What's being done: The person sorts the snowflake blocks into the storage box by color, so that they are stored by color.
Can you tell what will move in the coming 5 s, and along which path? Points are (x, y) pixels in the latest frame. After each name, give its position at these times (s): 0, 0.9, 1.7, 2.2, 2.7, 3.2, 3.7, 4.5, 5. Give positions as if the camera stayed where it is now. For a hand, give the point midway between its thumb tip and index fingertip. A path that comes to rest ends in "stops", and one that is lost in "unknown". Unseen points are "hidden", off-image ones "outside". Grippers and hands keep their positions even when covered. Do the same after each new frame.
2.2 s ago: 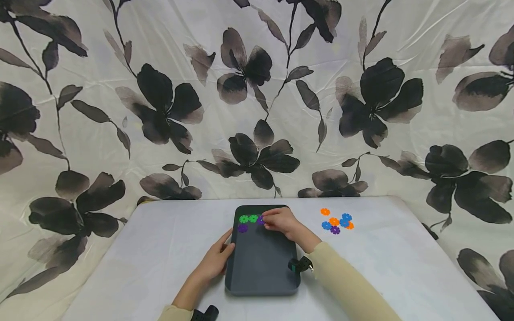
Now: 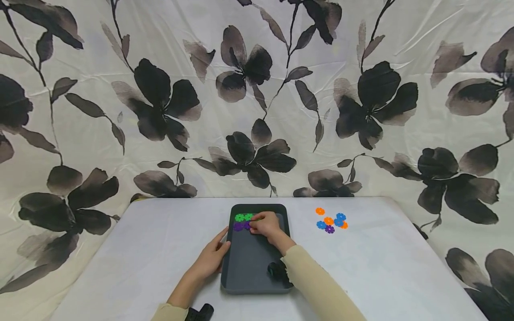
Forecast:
right hand: (243, 221) (244, 223) (244, 224) (244, 224) (243, 222) (250, 205) (278, 202) (316, 217) (325, 225)

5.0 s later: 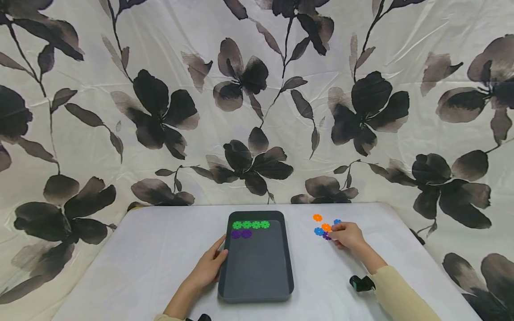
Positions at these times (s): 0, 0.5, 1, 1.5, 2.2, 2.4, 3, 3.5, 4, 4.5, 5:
purple snowflake block: (326, 236) (326, 235) (328, 233) (328, 233) (321, 232) (313, 227) (292, 222) (276, 220) (268, 220) (259, 223) (256, 230)
right hand: (322, 231) (322, 234) (320, 234) (320, 235) (314, 227) (306, 223) (286, 218) (270, 215) (261, 215) (253, 217) (250, 223)

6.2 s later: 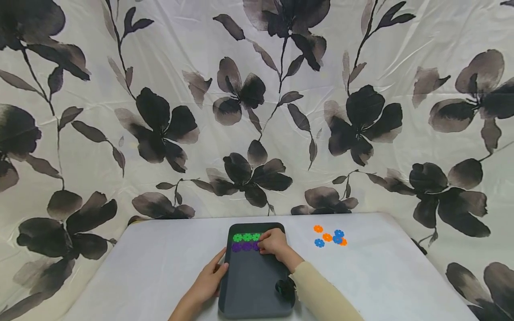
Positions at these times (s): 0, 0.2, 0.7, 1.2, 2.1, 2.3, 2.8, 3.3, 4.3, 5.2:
right hand: (252, 241) (251, 241) (252, 241) (252, 243) (251, 244) (251, 243) (252, 230) (293, 207) (332, 229) (331, 231)

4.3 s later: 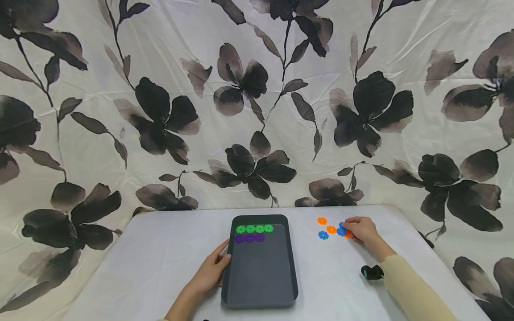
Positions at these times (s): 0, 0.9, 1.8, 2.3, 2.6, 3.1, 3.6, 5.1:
blue snowflake block: (342, 225) (343, 224) (344, 225) (331, 223) (318, 229) (302, 243) (278, 249) (240, 240)
right hand: (336, 222) (335, 224) (337, 219) (323, 219) (313, 223) (295, 236) (272, 244) (235, 234)

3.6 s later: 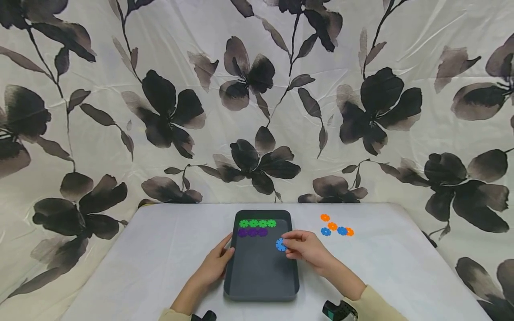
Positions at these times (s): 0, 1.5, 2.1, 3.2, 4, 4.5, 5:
blue snowflake block: (281, 244) (244, 234) (242, 237) (241, 244) stops
right hand: (274, 239) (238, 229) (237, 232) (237, 239) stops

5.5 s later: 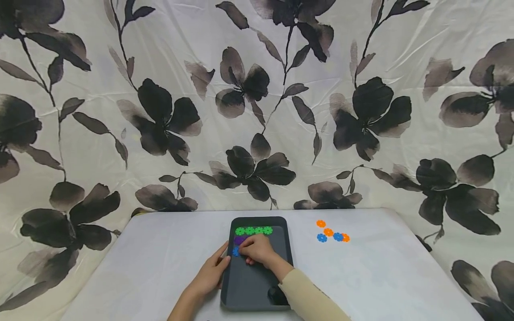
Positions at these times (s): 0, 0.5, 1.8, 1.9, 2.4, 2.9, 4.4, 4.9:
blue snowflake block: (338, 236) (338, 236) (338, 236) (338, 236) (338, 236) (337, 236) (317, 230) (304, 231)
right hand: (232, 249) (232, 245) (305, 232) (313, 231) (331, 232) (332, 233) (310, 225) (297, 226)

